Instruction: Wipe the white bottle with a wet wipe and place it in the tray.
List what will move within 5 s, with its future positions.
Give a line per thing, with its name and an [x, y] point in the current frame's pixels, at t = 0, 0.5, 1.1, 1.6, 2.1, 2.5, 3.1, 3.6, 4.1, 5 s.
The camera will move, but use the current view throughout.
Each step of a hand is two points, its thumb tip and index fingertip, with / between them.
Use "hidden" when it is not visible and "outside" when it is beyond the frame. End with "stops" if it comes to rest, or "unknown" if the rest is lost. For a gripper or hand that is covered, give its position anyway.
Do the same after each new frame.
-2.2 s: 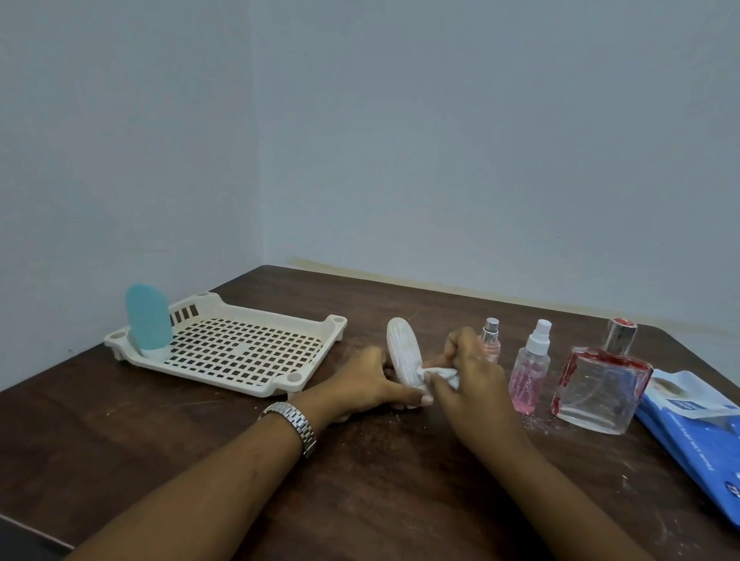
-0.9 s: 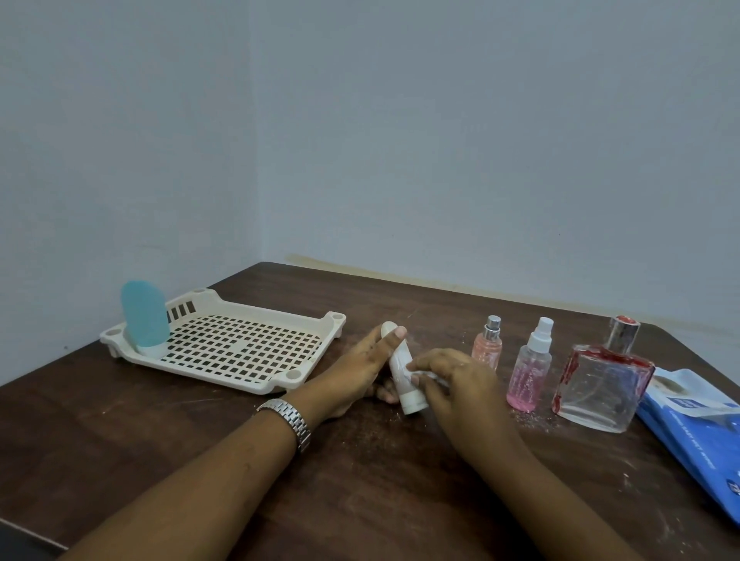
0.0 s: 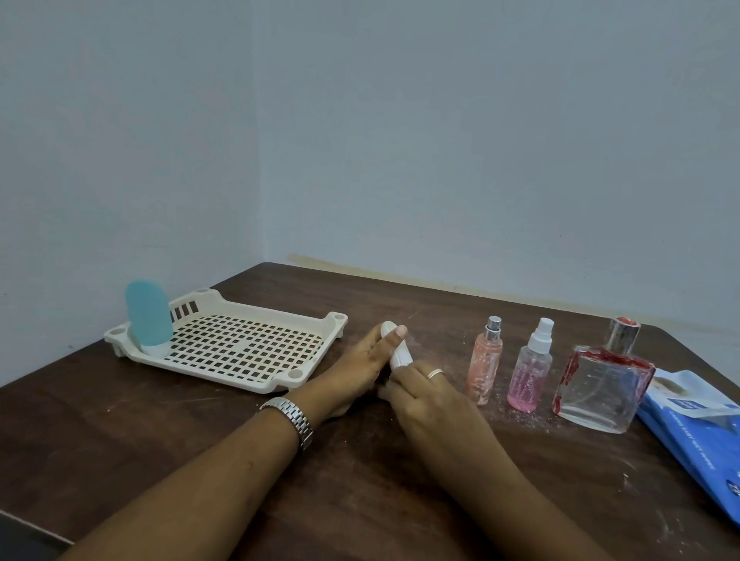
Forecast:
white squeeze bottle: [401, 360] [402, 367] [397, 367] [392, 363] [398, 366] [398, 367] [408, 378] [408, 379] [412, 384] [404, 382]
white wet wipe: hidden hidden [413, 383] [401, 379] [417, 368] [417, 369] [433, 345] [430, 349] [440, 340] hidden
left hand: [407, 324]/[411, 341] [407, 325]/[415, 346] [385, 315]/[421, 352] [364, 302]/[386, 331] [368, 308]/[419, 361] [371, 306]/[433, 353] [399, 319]/[425, 369] [411, 328]/[424, 365] [418, 333]/[429, 359] [417, 333]/[429, 362]
right hand: [399, 404]/[388, 406] [414, 398]/[402, 400] [407, 385]/[398, 381] [415, 382]/[401, 375] [426, 372]/[416, 362] [427, 375]/[414, 365] [445, 355]/[432, 344] [442, 356]/[432, 346] [452, 353]/[439, 343] [441, 372]/[423, 357]

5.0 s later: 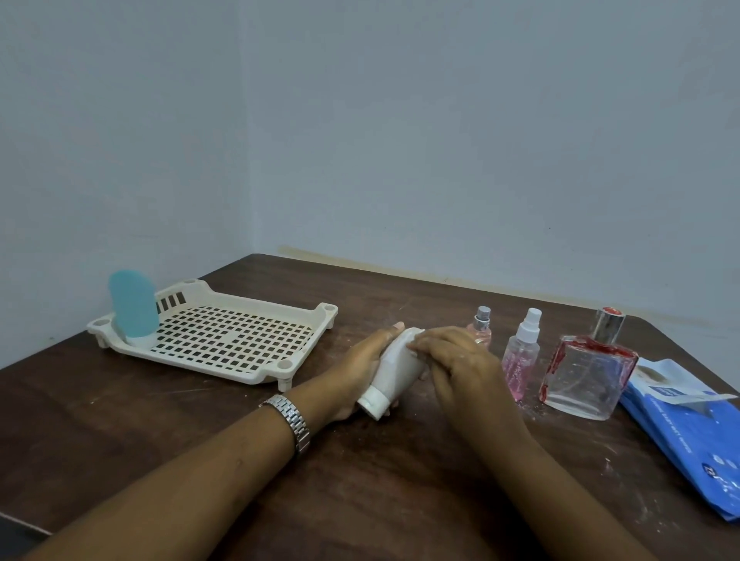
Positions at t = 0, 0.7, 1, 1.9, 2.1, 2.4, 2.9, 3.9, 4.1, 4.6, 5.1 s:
white wet wipe: hidden [398, 366] [419, 342] [431, 338] [448, 348] [447, 351] hidden hidden hidden [423, 341] [424, 344]
left hand: [407, 323]/[419, 351] [408, 326]/[417, 357] [410, 325]/[425, 349] [415, 324]/[431, 358] [414, 327]/[430, 351] [410, 329]/[417, 352] [406, 328]/[419, 353] [405, 311]/[429, 341] [400, 309]/[421, 345] [408, 320]/[432, 348] [409, 316]/[432, 344]
right hand: [431, 361]/[413, 347] [396, 366]/[389, 352] [417, 342]/[418, 330] [433, 337]/[421, 328] [433, 337]/[425, 335] [431, 344]/[426, 340] [418, 349]/[405, 340] [433, 342]/[420, 327] [408, 355]/[393, 344] [406, 340]/[424, 329] [413, 341]/[423, 336]

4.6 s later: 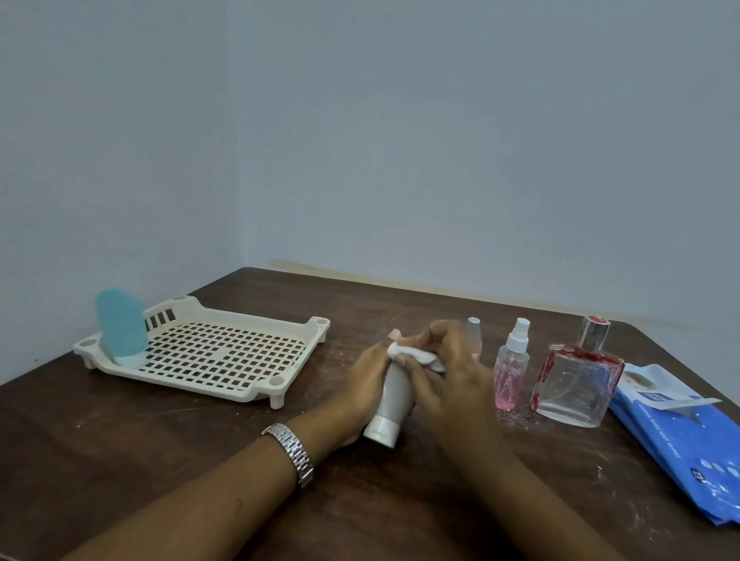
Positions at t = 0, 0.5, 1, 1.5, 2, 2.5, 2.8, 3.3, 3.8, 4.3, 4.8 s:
white squeeze bottle: [395, 393] [392, 392] [389, 382] [376, 364] [385, 391] [385, 397] [389, 395] [389, 396] [388, 395] [379, 391] [382, 386]
white wet wipe: [414, 354] [415, 357] [430, 352] [416, 355] [410, 361] [400, 359] [403, 347] [407, 349] [404, 352] [415, 373] [396, 358]
left hand: [399, 333]/[423, 360] [400, 329]/[423, 356] [389, 320]/[420, 350] [382, 312]/[406, 329] [394, 326]/[413, 347] [383, 319]/[421, 348] [377, 318]/[422, 359] [371, 317]/[425, 361] [378, 318]/[419, 359] [364, 315]/[411, 351] [371, 315]/[412, 346]
right hand: [398, 354]/[414, 342] [404, 354]/[414, 349] [418, 351]/[430, 345] [404, 352]/[405, 346] [402, 362]/[389, 348] [402, 359]/[390, 350] [407, 347]/[397, 334] [424, 354]/[404, 343] [417, 353]/[394, 340] [409, 371]/[395, 356] [408, 358]/[396, 346]

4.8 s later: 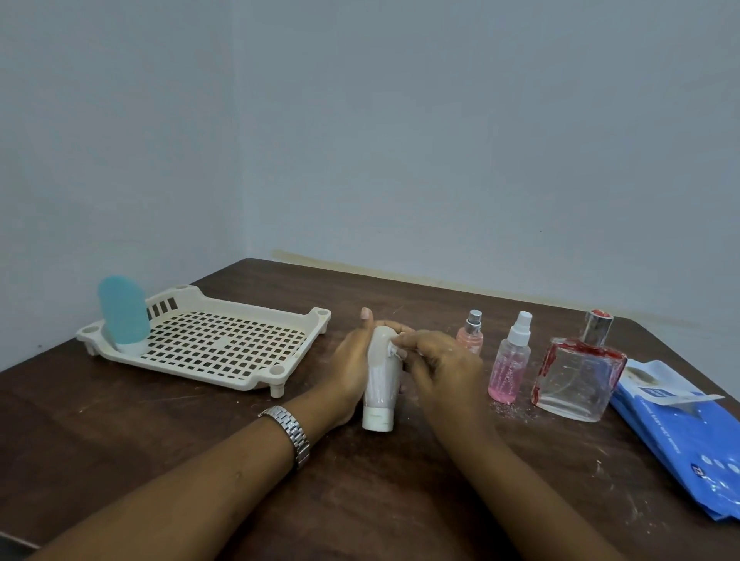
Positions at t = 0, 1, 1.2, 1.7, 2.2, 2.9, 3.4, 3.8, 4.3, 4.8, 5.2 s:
white squeeze bottle: [382, 377] [375, 364] [380, 382] [376, 374] [372, 372] [378, 373] [377, 373] [384, 370] [371, 362] [368, 358] [371, 355]
white wet wipe: [397, 349] [384, 388] [393, 366] [396, 406] [404, 407] [408, 370] [405, 388] [415, 357] [407, 379] [398, 396] [412, 378]
left hand: [372, 306]/[413, 338] [376, 309]/[402, 339] [379, 313]/[401, 341] [379, 316]/[395, 343] [366, 316]/[387, 334] [366, 306]/[406, 335] [363, 303]/[399, 333] [375, 307]/[414, 327] [353, 302]/[389, 325] [348, 299]/[385, 319] [354, 305]/[373, 309]
right hand: [408, 350]/[396, 337] [371, 387]/[383, 380] [388, 366]/[386, 364] [381, 405]/[360, 404] [384, 412]/[366, 412] [398, 370]/[388, 360] [390, 389]/[377, 381] [405, 354]/[398, 344] [383, 375]/[381, 367] [375, 402]/[370, 393] [395, 375]/[387, 364]

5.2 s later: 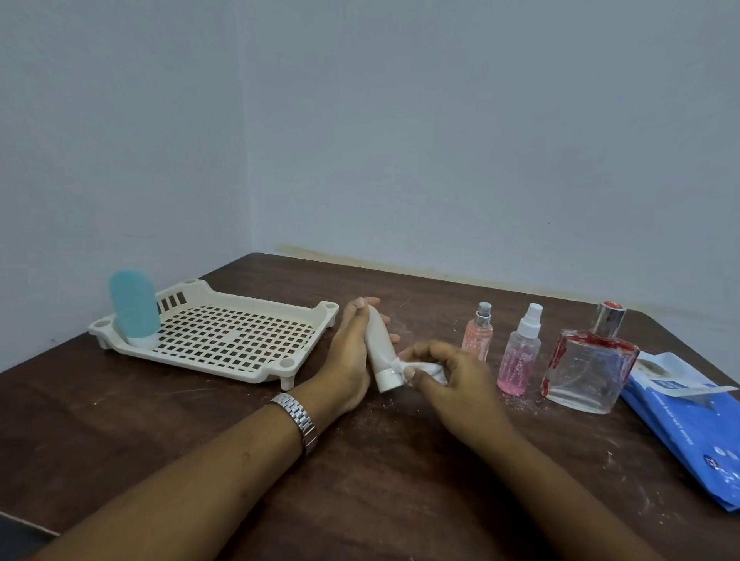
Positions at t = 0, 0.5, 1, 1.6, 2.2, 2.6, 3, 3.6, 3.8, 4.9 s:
white squeeze bottle: [380, 348] [378, 344] [377, 337] [394, 333] [395, 348] [411, 350] [394, 351] [396, 341] [402, 343] [390, 335]
white wet wipe: [422, 370] [421, 365] [421, 360] [424, 370] [426, 346] [442, 321] [415, 318] [411, 316] [425, 319] [405, 369]
left hand: [362, 298]/[382, 303] [358, 299]/[365, 308] [353, 290]/[358, 297] [406, 299]/[380, 284] [412, 335]/[412, 305] [433, 373]/[435, 318] [422, 352]/[409, 323] [435, 357]/[404, 305] [441, 364]/[403, 300] [383, 295]/[390, 306]
right hand: [405, 367]/[397, 357] [406, 378]/[383, 381] [395, 361]/[402, 345] [407, 363]/[408, 358] [438, 334]/[429, 320] [443, 328]/[436, 296] [416, 359]/[394, 331] [432, 348]/[402, 317] [458, 330]/[426, 301] [397, 361]/[388, 346]

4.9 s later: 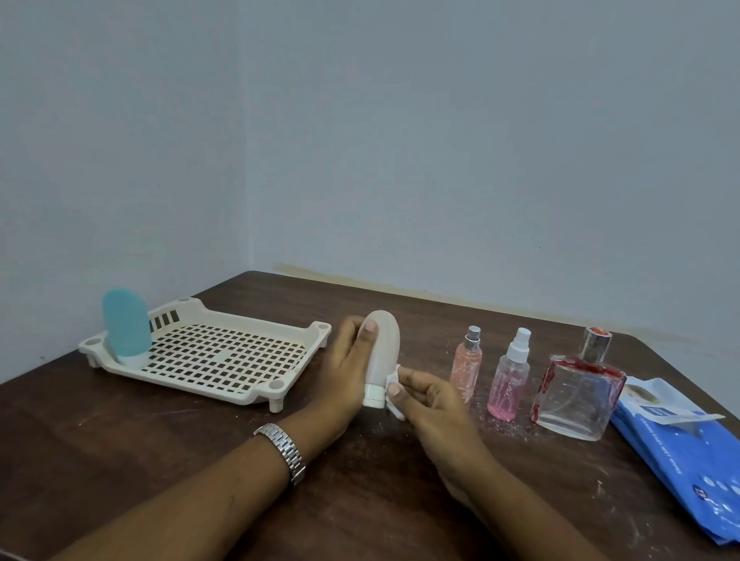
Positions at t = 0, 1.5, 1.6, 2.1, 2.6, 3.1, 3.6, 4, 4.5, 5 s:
white squeeze bottle: [380, 357] [372, 340] [384, 346] [388, 357] [382, 346] [387, 348] [389, 372] [389, 373] [389, 372] [384, 357]
white wet wipe: [394, 392] [361, 367] [382, 364] [403, 347] [374, 376] [408, 362] [404, 362] [406, 355] [404, 356] [378, 371]
left hand: [373, 318]/[381, 328] [359, 316]/[408, 349] [376, 323]/[403, 342] [378, 330]/[397, 326] [371, 314]/[394, 330] [382, 322]/[387, 319] [396, 332]/[420, 362] [379, 328]/[416, 359] [384, 329]/[416, 358] [362, 315]/[409, 328]
right hand: [387, 384]/[378, 368] [400, 382]/[368, 350] [408, 374]/[386, 343] [426, 382]/[408, 337] [402, 388]/[376, 361] [415, 367]/[405, 342] [414, 369]/[403, 341] [422, 372]/[410, 340] [421, 372]/[409, 342] [394, 397]/[373, 371]

